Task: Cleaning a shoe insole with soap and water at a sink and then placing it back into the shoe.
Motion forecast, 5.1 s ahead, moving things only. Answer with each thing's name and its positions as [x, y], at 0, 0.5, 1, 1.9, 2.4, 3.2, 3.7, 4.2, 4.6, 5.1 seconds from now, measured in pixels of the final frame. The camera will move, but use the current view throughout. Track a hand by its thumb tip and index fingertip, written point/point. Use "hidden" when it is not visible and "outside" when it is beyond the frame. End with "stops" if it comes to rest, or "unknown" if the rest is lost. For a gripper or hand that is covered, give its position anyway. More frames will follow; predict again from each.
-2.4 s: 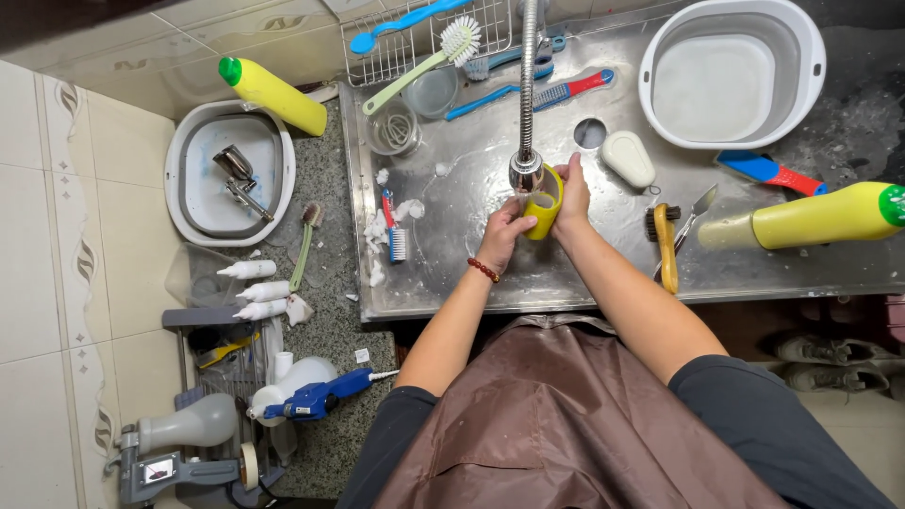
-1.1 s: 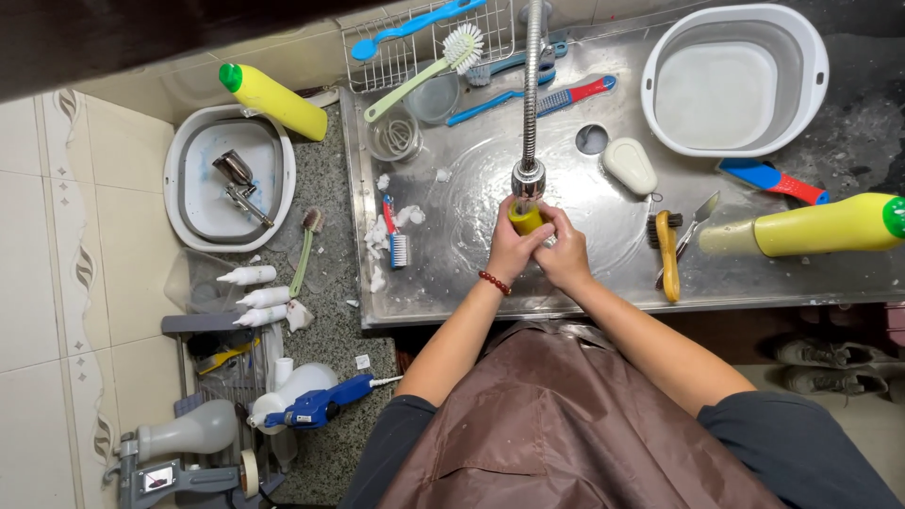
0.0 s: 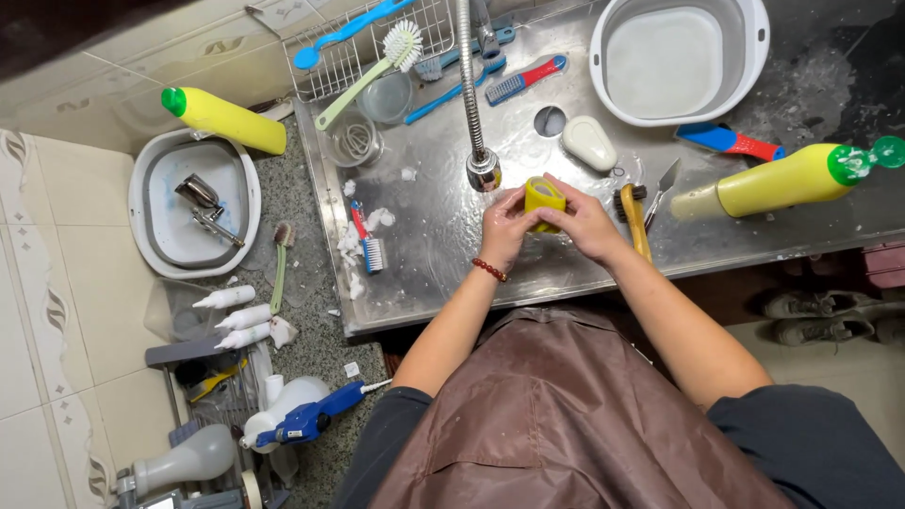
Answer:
yellow and grey shoe insole: [543, 202] [569, 206] [559, 199] [492, 218] [495, 214] [495, 213] [500, 212] [484, 211] [501, 214] [498, 205]
left hand: [540, 211]/[534, 184] [568, 221]/[562, 196] [547, 180]/[546, 198] [471, 206]/[485, 196] [468, 198]/[495, 197] [475, 190]/[486, 197] [479, 190]/[493, 189] [459, 195]/[478, 191] [496, 216]/[485, 196] [495, 197]/[482, 180]
right hand: [544, 214]/[544, 179] [600, 166]/[571, 182] [577, 155]/[567, 189] [509, 171]/[495, 194] [512, 187]/[495, 199] [515, 188]/[495, 198] [516, 191]/[501, 205] [483, 208]/[493, 196] [509, 212]/[507, 188] [532, 164]/[502, 159]

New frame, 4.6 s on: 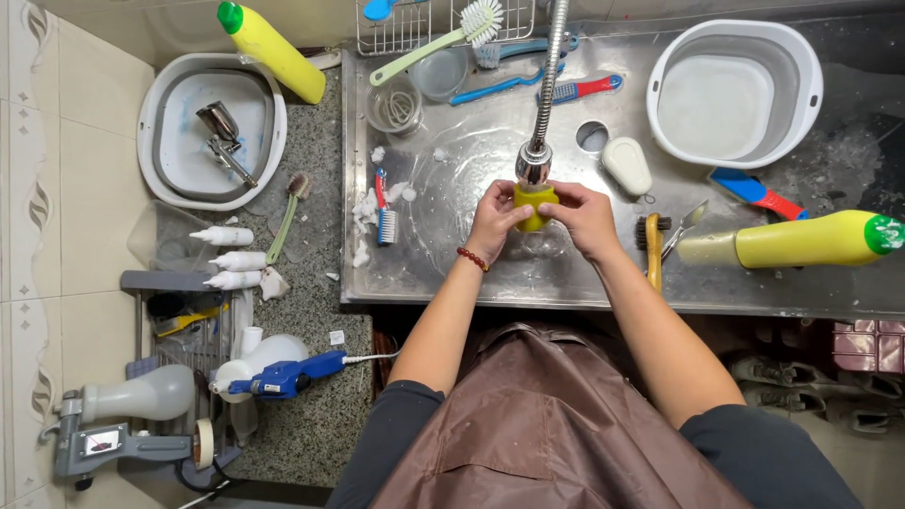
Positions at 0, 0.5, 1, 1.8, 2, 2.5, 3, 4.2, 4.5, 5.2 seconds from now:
yellow and grey shoe insole: [533, 208] [530, 199] [527, 198] [526, 197] [531, 196] [575, 191] [610, 196] [589, 212] [563, 208] [527, 207]
left hand: [528, 208]/[520, 187] [529, 190]/[519, 170] [548, 195]/[538, 181] [548, 195]/[539, 178] [552, 193]/[541, 180] [587, 184]/[577, 170] [609, 163]/[598, 188] [581, 184]/[576, 192] [548, 187]/[553, 198] [504, 187]/[520, 192]
right hand: [543, 207]/[545, 183] [572, 166]/[542, 155] [542, 165]/[514, 158] [543, 166]/[516, 158] [547, 167]/[521, 158] [614, 183]/[587, 190] [613, 217]/[618, 218] [623, 170]/[594, 201] [601, 173]/[573, 205] [553, 168]/[529, 182]

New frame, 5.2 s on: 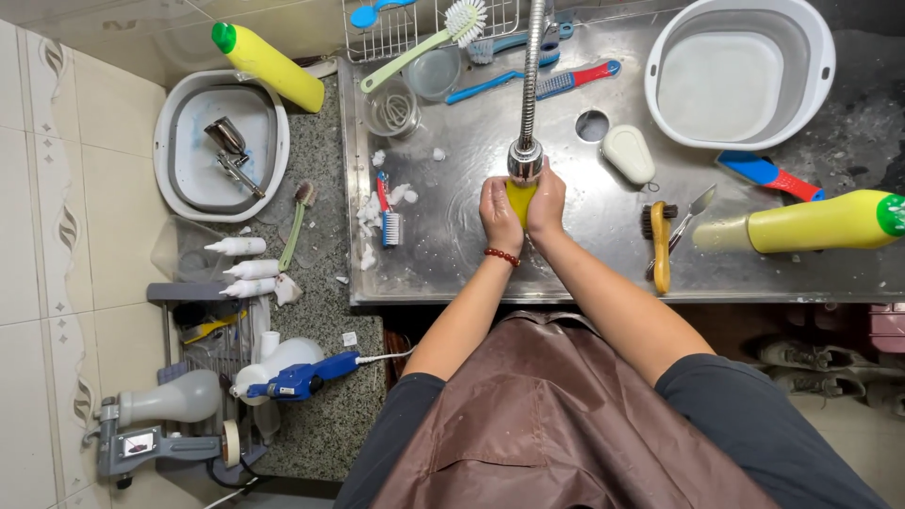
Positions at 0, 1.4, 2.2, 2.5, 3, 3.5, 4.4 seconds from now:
yellow and grey shoe insole: [520, 201] [533, 191] [528, 207] [519, 199] [546, 196] [556, 182] [503, 213]
left hand: [495, 181]/[512, 186] [515, 182]/[524, 170] [508, 170]/[523, 179] [485, 170]/[512, 174] [514, 193]/[547, 186] [518, 168]/[543, 153] [468, 207]/[496, 198]
right hand: [545, 160]/[522, 175] [555, 154]/[544, 189] [540, 176]/[531, 185] [553, 161]/[532, 171] [586, 159]/[575, 156] [571, 157]/[593, 152] [544, 171]/[540, 186]

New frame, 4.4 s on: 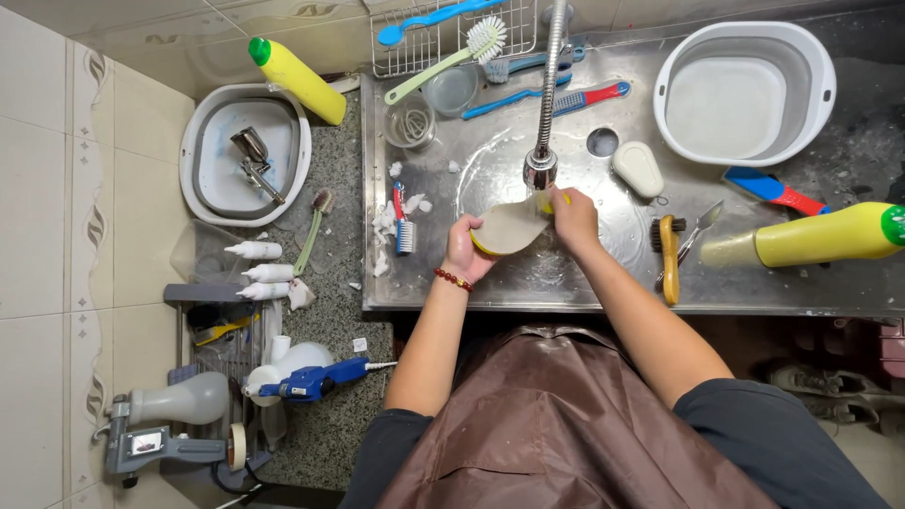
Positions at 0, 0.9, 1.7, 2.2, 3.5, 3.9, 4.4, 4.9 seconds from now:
yellow and grey shoe insole: [512, 225] [523, 218] [527, 221] [529, 216] [559, 217] [603, 206] [611, 200] [613, 198]
left hand: [478, 218]/[506, 210] [494, 213]/[520, 202] [504, 214]/[530, 202] [512, 207]/[535, 196] [554, 200]/[557, 199] [593, 190]/[598, 197] [603, 178]/[604, 192] [606, 178]/[609, 188]
right hand: [553, 186]/[548, 200] [552, 193]/[556, 182] [546, 215]/[550, 206] [542, 225]/[546, 213] [564, 230]/[568, 217] [619, 198]/[604, 201] [621, 175]/[608, 197] [623, 176]/[613, 201]

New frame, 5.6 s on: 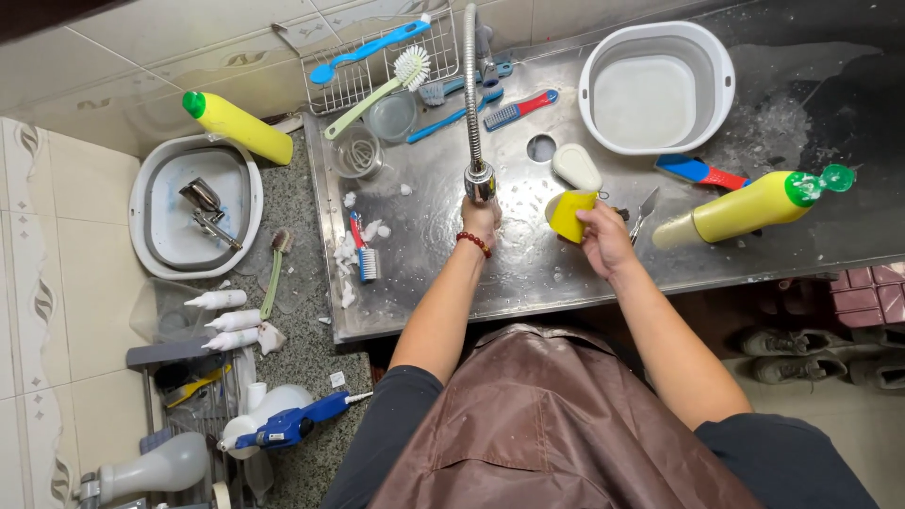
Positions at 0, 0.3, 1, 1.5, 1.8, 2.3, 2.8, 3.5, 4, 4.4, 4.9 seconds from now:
yellow and grey shoe insole: [570, 213] [556, 219] [548, 229] [444, 224] [405, 232] [359, 251] [342, 226] [380, 245] [475, 232] [463, 224] [475, 217]
left hand: [489, 186]/[490, 199] [514, 203]/[516, 194] [515, 231]/[512, 229] [402, 247]/[399, 248] [348, 250]/[344, 246] [325, 241]/[318, 233] [305, 211]/[293, 206] [348, 226]/[345, 222] [457, 264]/[460, 245] [426, 335]/[419, 320] outside
right hand: [582, 211]/[571, 195] [574, 215]/[559, 193] [575, 226]/[568, 199] [484, 231]/[487, 206] [450, 230]/[441, 219] [487, 188]/[488, 191] [493, 128]/[496, 77] [414, 267]/[408, 241] [476, 235]/[479, 238] [477, 226]/[477, 221] [496, 237]/[494, 225]

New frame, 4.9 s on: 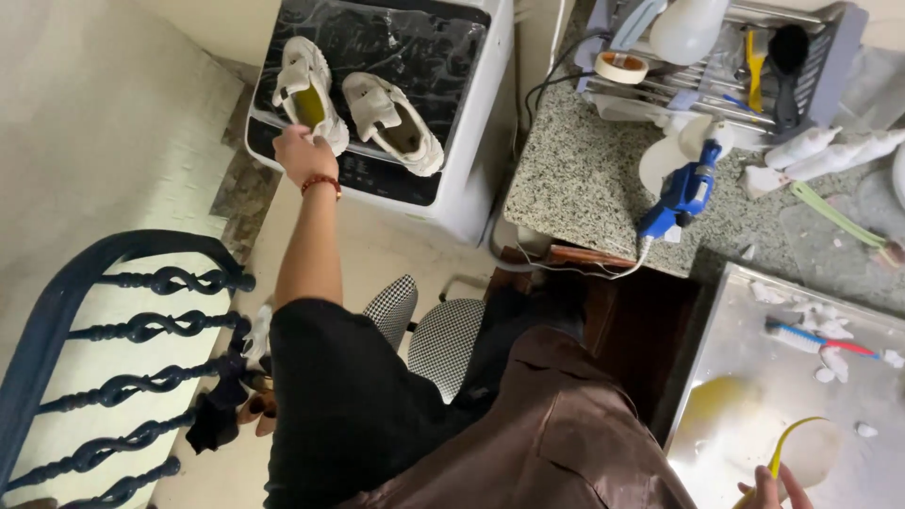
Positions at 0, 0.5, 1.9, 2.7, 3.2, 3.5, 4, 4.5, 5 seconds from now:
yellow and grey shoe insole: [802, 455] [802, 425] [719, 383] [730, 384] [748, 355] [807, 386] [890, 461] outside outside
off-white sneaker: [310, 96] [251, 149] [788, 377] [794, 352] [808, 349] [869, 377] outside outside outside
left hand: [318, 136]/[306, 132] [247, 147]/[233, 138] [747, 317]/[759, 279] [707, 338]/[753, 295] [716, 309]/[723, 266] [757, 301]/[777, 319] outside outside outside
right hand: [765, 466]/[775, 465] [764, 438]/[783, 433] [716, 418]/[754, 397] [718, 412]/[724, 420] [730, 360]/[739, 353] [781, 385]/[797, 376] [845, 472]/[871, 450] [845, 471]/[872, 474] [840, 496]/[897, 496]

